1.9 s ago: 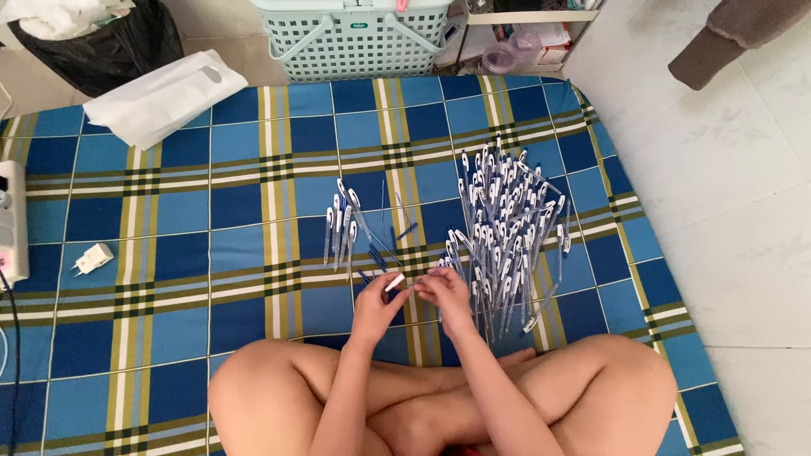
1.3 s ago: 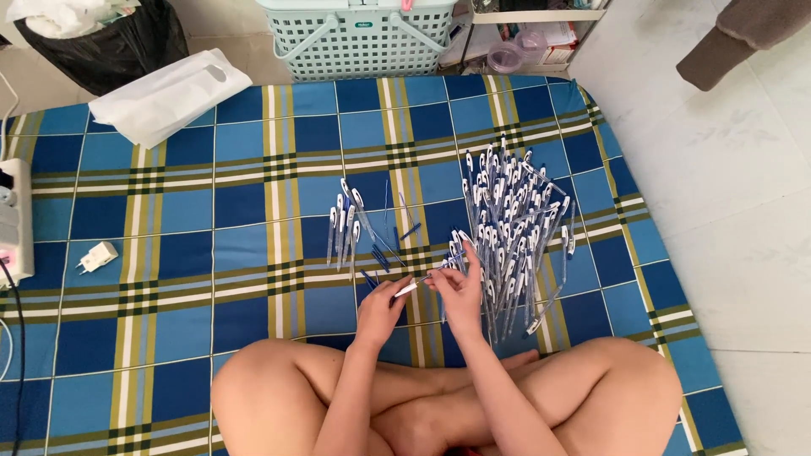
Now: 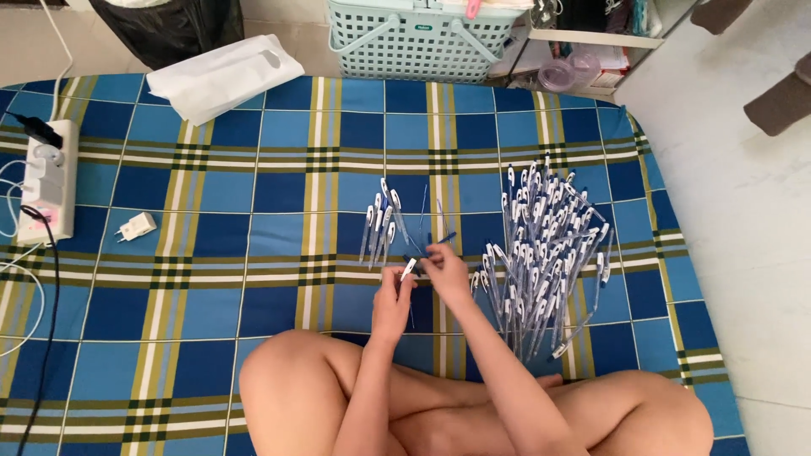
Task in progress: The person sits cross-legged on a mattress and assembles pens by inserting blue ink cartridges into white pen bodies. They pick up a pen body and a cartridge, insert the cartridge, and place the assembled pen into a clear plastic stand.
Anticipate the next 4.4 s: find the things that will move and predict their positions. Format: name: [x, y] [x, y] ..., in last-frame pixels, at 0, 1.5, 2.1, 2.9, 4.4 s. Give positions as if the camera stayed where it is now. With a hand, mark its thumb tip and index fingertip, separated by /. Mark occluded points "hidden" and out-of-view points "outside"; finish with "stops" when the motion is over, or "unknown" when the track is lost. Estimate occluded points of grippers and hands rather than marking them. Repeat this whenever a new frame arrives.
white and clear pen body: [405, 274] [443, 313] [524, 259] hidden hidden
white and clear pen body: [367, 229] [367, 229] [367, 229] [368, 220] [421, 293]
thin blue ink cartridge: [416, 244] [416, 244] [416, 244] [419, 244] [463, 279]
small blue pen plunger: [422, 262] [459, 302] hidden hidden hidden
left hand: [407, 275]/[408, 275] [446, 318]/[449, 311] [422, 295]/[416, 285] [372, 242]/[363, 224] [440, 299]/[438, 287]
right hand: [423, 258]/[427, 249] [459, 293]/[461, 289] [515, 259]/[518, 245] [421, 252]/[423, 249] [463, 278]/[463, 273]

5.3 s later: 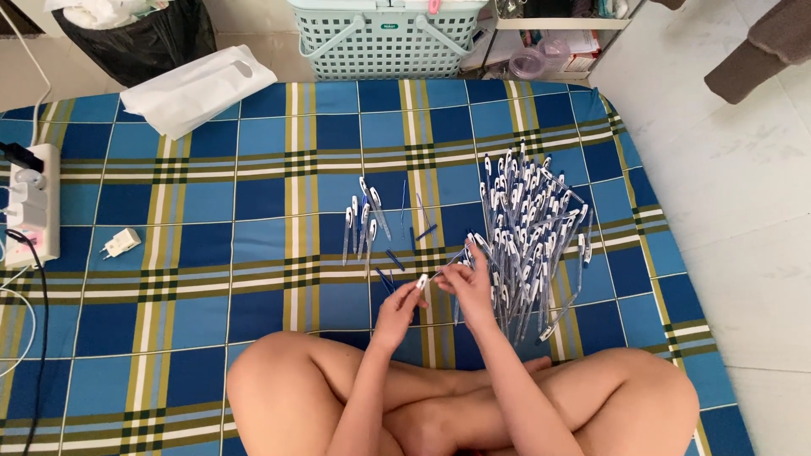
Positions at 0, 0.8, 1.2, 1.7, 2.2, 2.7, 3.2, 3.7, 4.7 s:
white and clear pen body: [416, 291] [418, 287] [387, 278] [405, 285] [415, 290] [420, 292] [418, 287] [476, 246] hidden
small blue pen plunger: [394, 260] [394, 260] [394, 260] [426, 263] [429, 274] [434, 278] [424, 273] hidden hidden
left hand: [419, 288]/[426, 282] [421, 287]/[425, 276] [389, 277]/[391, 268] [409, 287]/[408, 277] [417, 292]/[419, 281] [421, 296]/[422, 285] [423, 294]/[421, 284] [389, 276]/[388, 268] [392, 255]/[379, 254]
right hand: [445, 267]/[466, 245] [430, 270]/[426, 262] [396, 267]/[399, 264] [430, 266]/[425, 256] [433, 262]/[427, 267] [435, 268]/[439, 261] [420, 281]/[422, 263] [475, 240]/[480, 228] [406, 209]/[407, 202]

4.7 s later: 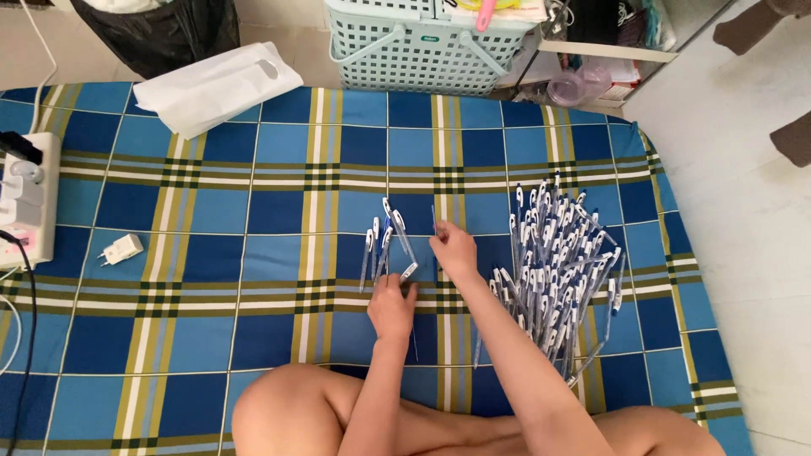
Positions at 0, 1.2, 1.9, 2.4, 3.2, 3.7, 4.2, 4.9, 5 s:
white and clear pen body: [403, 277] [435, 319] [452, 322] [450, 322] [433, 316] [448, 327] [449, 334] [513, 292] hidden
thin blue ink cartridge: [433, 223] [470, 307] [483, 301] [479, 305] hidden hidden hidden hidden hidden
small blue pen plunger: [435, 266] [435, 266] [435, 266] [435, 266] [433, 267] [465, 307] [458, 317] hidden hidden
left hand: [413, 284]/[399, 282] [441, 325]/[443, 319] [450, 323]/[450, 310] [449, 324]/[450, 311] [434, 315]/[433, 306] [448, 330]/[450, 321] [446, 336]/[450, 329] [403, 268]/[393, 253] [403, 251]/[383, 229]
right hand: [434, 238]/[434, 229] [463, 310]/[470, 298] [486, 300]/[506, 281] [477, 303]/[506, 279] [433, 268]/[437, 270] [478, 300]/[474, 290] [459, 318]/[458, 313] [505, 297]/[511, 278] [496, 281]/[496, 270]

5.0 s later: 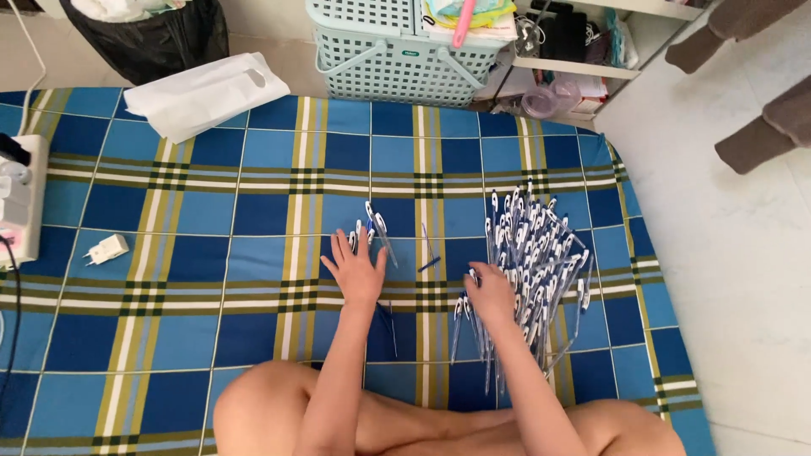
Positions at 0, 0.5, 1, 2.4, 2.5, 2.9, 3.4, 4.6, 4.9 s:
white and clear pen body: [359, 237] hidden hidden hidden hidden [373, 308] stops
white and clear pen body: [369, 242] hidden hidden hidden hidden [413, 292] stops
white and clear pen body: [352, 246] hidden hidden hidden hidden [366, 320] stops
white and clear pen body: [371, 220] [376, 222] [392, 234] [396, 263] [401, 272] [411, 287] stops
white and clear pen body: [384, 234] [386, 239] [399, 277] [402, 283] [407, 287] [421, 298] [417, 293] [419, 303] [431, 334]
thin blue ink cartridge: [427, 239] [426, 243] [442, 292] [453, 329] [454, 331] [455, 340] [455, 335] [458, 338] [465, 331]
small blue pen plunger: [428, 263] [426, 271] [428, 317] hidden hidden hidden hidden hidden hidden
left hand: [381, 247]/[363, 227] [389, 256]/[386, 233] [396, 258]/[384, 250] [394, 274]/[395, 256] [398, 285]/[398, 267] [413, 312]/[414, 299] [432, 357]/[434, 353] [407, 319]/[408, 302] [418, 344]/[424, 335]
right hand: [468, 276]/[469, 266] [426, 251]/[427, 251] [438, 299]/[439, 298] [454, 323]/[453, 324] [454, 325]/[454, 324] [457, 333]/[460, 326] [455, 333]/[459, 326] [460, 334]/[490, 307] [470, 326]/[499, 305]

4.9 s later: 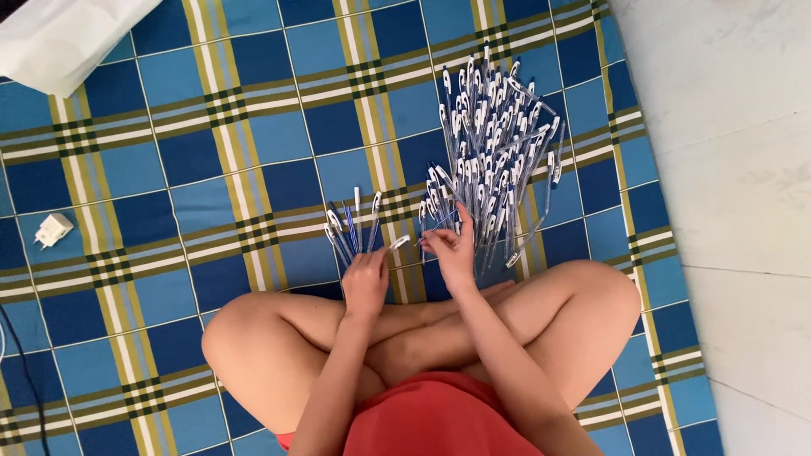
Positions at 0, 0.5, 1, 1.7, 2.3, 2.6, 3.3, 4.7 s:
white and clear pen body: [392, 248] [400, 248] [374, 245] [325, 249] [363, 247] [354, 258] [391, 258] [396, 253]
left hand: [383, 259]/[388, 250] [391, 257]/[395, 252] [378, 253]/[370, 232] [335, 250]/[322, 237] [368, 255]/[364, 242] [362, 262]/[356, 251] [392, 263]/[392, 251] [399, 265]/[398, 254]
right hand: [429, 234]/[459, 205] [428, 228]/[460, 201] [387, 235]/[391, 210] [331, 212]/[326, 200] [374, 212]/[371, 202] [336, 221]/[339, 215] [409, 225]/[407, 215] [392, 251]/[393, 230]

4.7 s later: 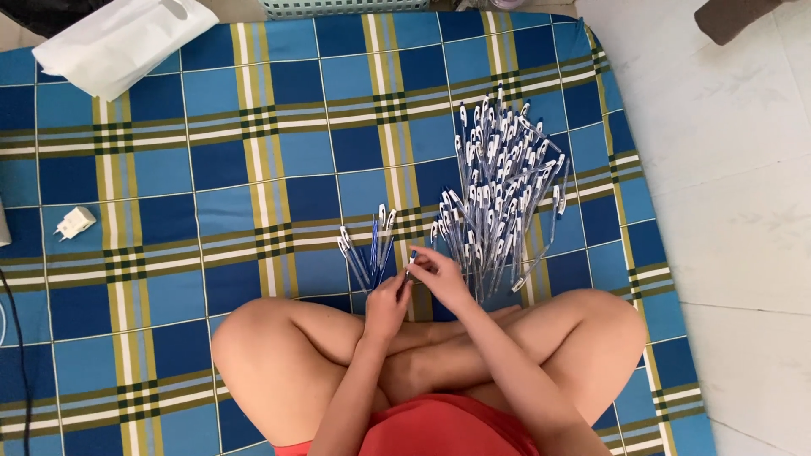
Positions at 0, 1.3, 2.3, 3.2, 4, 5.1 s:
white and clear pen body: [388, 231] [388, 231] [403, 260] [317, 245] [338, 260] [349, 262]
thin blue ink cartridge: [392, 247] [408, 248] [441, 239] hidden hidden hidden
left hand: [411, 282]/[410, 271] [397, 273]/[394, 277] [395, 267]/[391, 267] [331, 257]/[322, 251] [345, 260]/[342, 257] [359, 267]/[357, 261]
right hand: [406, 266]/[407, 247] [409, 252]/[412, 230] [453, 229]/[469, 215] [374, 261]/[369, 254] [365, 260]/[368, 259] [396, 238]/[393, 227]

